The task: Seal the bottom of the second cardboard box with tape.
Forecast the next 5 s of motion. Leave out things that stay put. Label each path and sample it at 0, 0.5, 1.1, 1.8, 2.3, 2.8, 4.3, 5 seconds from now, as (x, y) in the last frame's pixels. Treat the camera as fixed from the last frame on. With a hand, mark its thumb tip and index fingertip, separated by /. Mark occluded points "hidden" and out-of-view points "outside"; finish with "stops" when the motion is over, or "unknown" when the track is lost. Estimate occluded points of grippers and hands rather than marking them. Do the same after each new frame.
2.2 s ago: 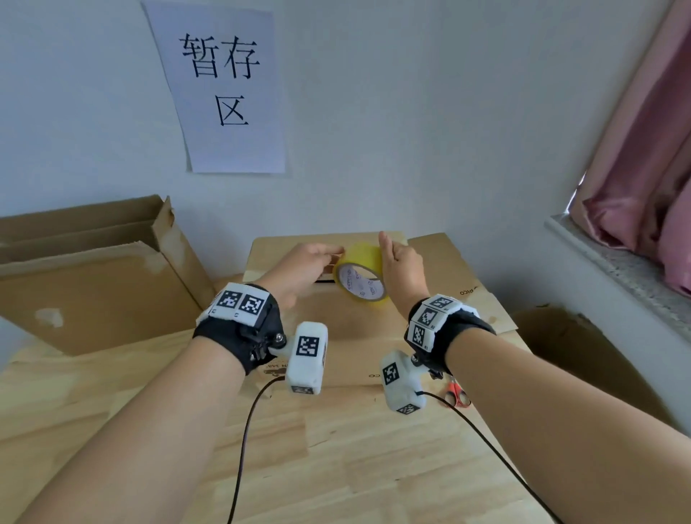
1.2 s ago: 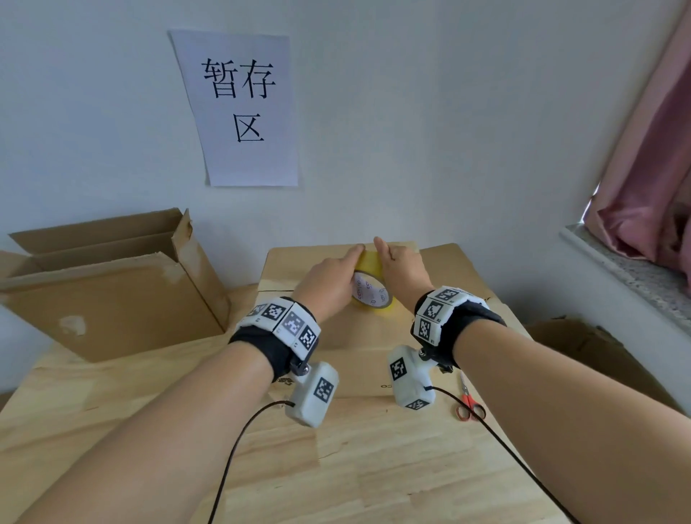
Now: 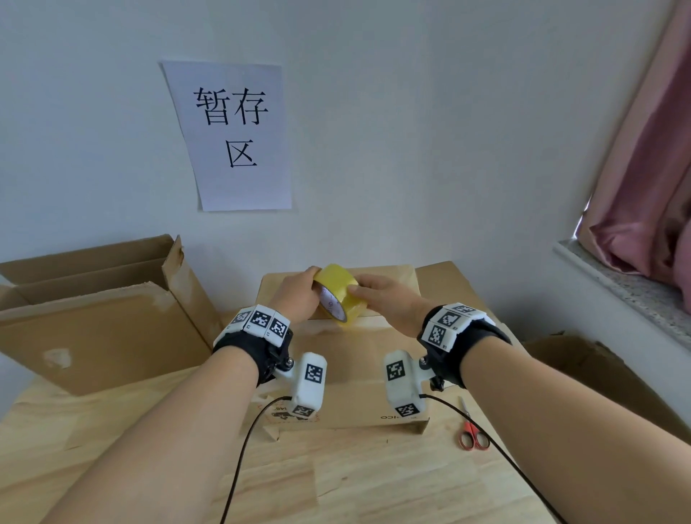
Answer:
yellow tape roll: (339, 294) (334, 294) (354, 301) (356, 306) stops
left hand: (314, 285)/(323, 274) (312, 323)/(311, 293) (332, 289)/(335, 288) (333, 295)/(337, 287) (333, 295)/(338, 284) (331, 295)/(332, 291) (342, 273)/(350, 273) (341, 272)/(340, 278)
right hand: (349, 290)/(339, 290) (343, 285)/(337, 292) (345, 277)/(347, 285) (360, 279)/(361, 291) (356, 287)/(368, 291) (355, 274)/(360, 286) (353, 303)/(338, 289) (353, 303)/(341, 294)

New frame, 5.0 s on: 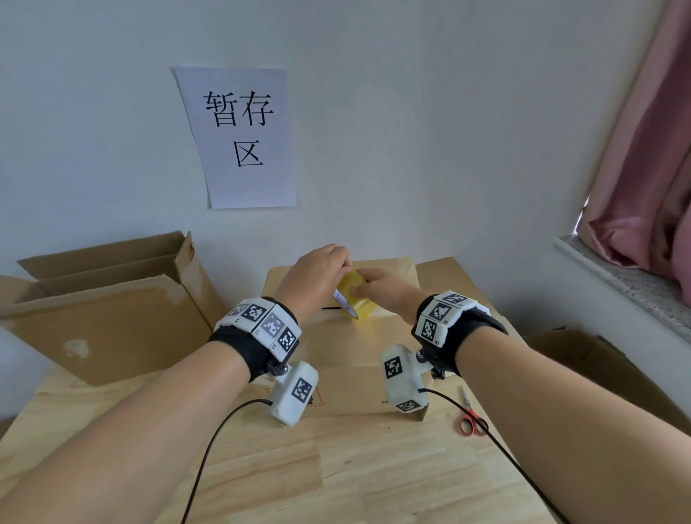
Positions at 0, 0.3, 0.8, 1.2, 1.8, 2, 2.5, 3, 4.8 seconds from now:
yellow tape roll: (354, 295) (353, 298) (350, 294) (353, 296) (343, 291) (342, 289) (339, 291) (339, 290) hidden
cardboard box with closed flaps: (343, 333) (343, 333) (343, 333) (343, 333) (343, 333) (343, 333) (343, 333) (343, 333) (352, 384)
left hand: (343, 261)/(342, 268) (346, 265)/(345, 269) (339, 271)/(339, 273) (339, 265)/(343, 271) (329, 256)/(329, 257) (324, 254)/(324, 255) (320, 253)/(322, 256) (312, 312)/(288, 254) (272, 367)/(252, 358)
right hand: (354, 290)/(343, 282) (352, 293)/(343, 286) (347, 287)/(342, 277) (344, 285)/(345, 290) (341, 274)/(344, 267) (338, 269)/(331, 260) (331, 257)/(329, 262) (332, 255)/(328, 259) unknown

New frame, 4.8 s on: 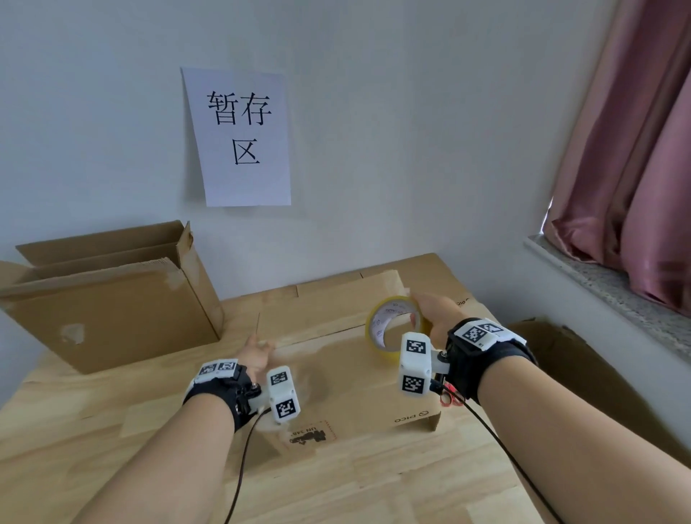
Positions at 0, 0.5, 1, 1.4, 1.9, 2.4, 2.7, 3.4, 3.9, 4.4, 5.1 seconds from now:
yellow tape roll: hidden (362, 361) (359, 381) (310, 343) (291, 373) (289, 371) (283, 360) (281, 369) (286, 360) (273, 366) (251, 365)
cardboard box with closed flaps: (343, 357) (310, 378) (304, 392) (303, 391) (300, 391) (296, 389) (296, 387) (300, 389) (303, 390) (302, 389) (300, 384)
left hand: (270, 340)/(250, 334) (241, 365)/(226, 352) (238, 369)/(224, 355) (238, 368)/(228, 352) (247, 370)/(239, 342) (257, 431)/(258, 358) (257, 427)/(258, 359) (248, 385)/(227, 359) (243, 383)/(231, 358) (235, 374)/(232, 356) (234, 367)/(229, 354)

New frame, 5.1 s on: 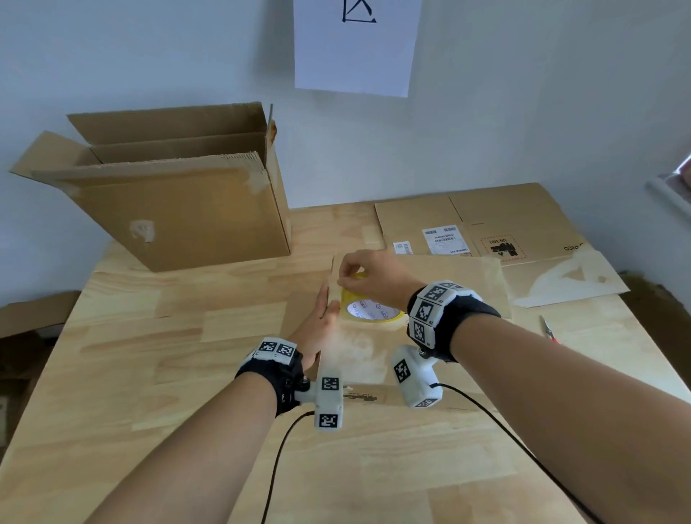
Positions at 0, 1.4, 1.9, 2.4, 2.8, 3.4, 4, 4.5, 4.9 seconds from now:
yellow tape roll: (373, 304) (355, 298) (376, 299) (403, 299) (424, 306) (420, 308) (420, 311) (422, 310) (412, 310)
left hand: (339, 298)/(327, 280) (317, 293)/(332, 296) (321, 292)/(330, 298) (322, 292)/(331, 297) (324, 287)/(330, 298) (321, 286)/(330, 298) (319, 287)/(326, 303) (314, 290)/(323, 301) (311, 289)/(317, 302)
right hand: (342, 278)/(343, 281) (346, 264)/(350, 287) (361, 270)/(379, 287) (392, 267)/(408, 284) (395, 287)/(415, 296) (393, 284)/(404, 296) (395, 291)/(407, 303) (402, 283)/(424, 291) (380, 287)/(407, 304)

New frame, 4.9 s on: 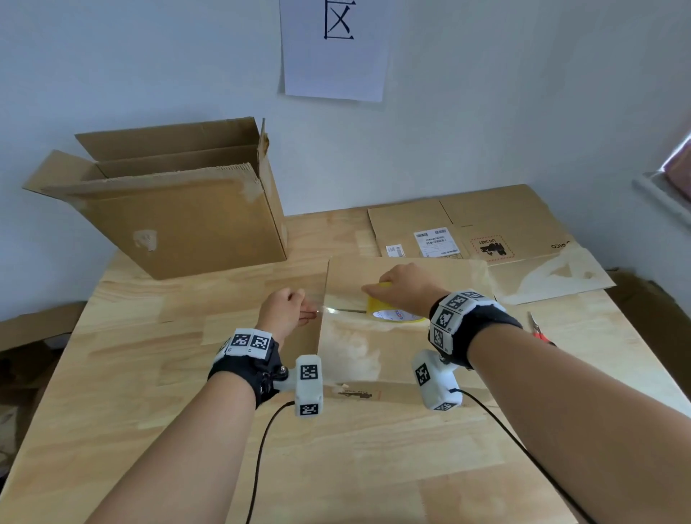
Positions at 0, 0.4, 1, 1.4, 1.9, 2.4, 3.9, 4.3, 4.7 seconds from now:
yellow tape roll: (394, 306) (389, 306) (382, 306) (381, 306) (379, 306) (380, 307) (384, 303) (386, 302) (416, 300)
left hand: (301, 290)/(307, 302) (302, 284)/(305, 293) (294, 300)/(294, 311) (299, 310)/(301, 320) (316, 320)/(319, 325) (317, 317)/(316, 322) (331, 288)/(326, 281) (333, 297)/(324, 281) (338, 298)/(327, 282)
right hand: (364, 285)/(390, 300) (369, 278)/(392, 298) (360, 282)/(382, 298) (358, 280)/(380, 298) (357, 279)/(376, 293) (360, 281)/(377, 299) (375, 273)/(383, 286) (362, 275)/(376, 289) (380, 282)/(411, 292)

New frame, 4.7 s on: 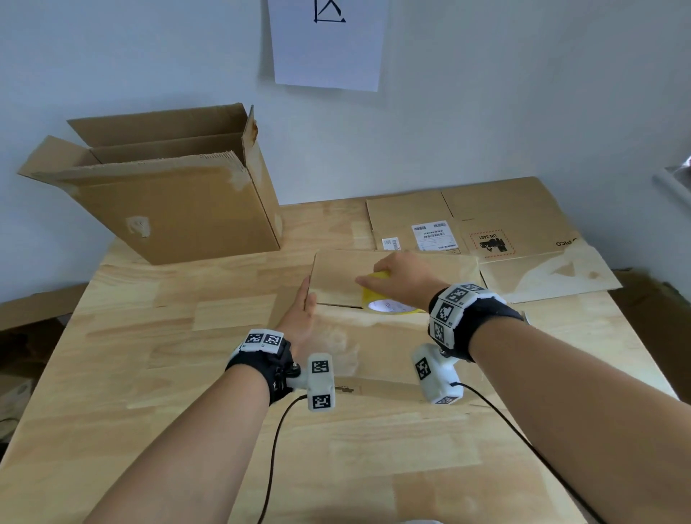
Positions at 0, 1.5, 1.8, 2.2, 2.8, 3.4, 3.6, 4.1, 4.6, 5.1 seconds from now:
yellow tape roll: (390, 297) (389, 302) (390, 302) (394, 301) (417, 297) (457, 299) (461, 305) (503, 303) (532, 311) (544, 320)
cardboard box with closed flaps: (395, 323) (390, 324) (392, 325) (398, 327) (407, 324) stops
left hand: (316, 291)/(309, 274) (317, 310)/(346, 253) (339, 316)/(339, 273) (326, 289)/(321, 266) stops
right hand: (354, 277)/(384, 289) (363, 284)/(373, 280) (362, 284)/(373, 277) (358, 282)/(375, 275) (387, 271)/(419, 286) (424, 267)/(451, 286) (429, 269)/(462, 285) (470, 264)/(503, 287) (492, 269)/(534, 290) (502, 287)/(543, 308)

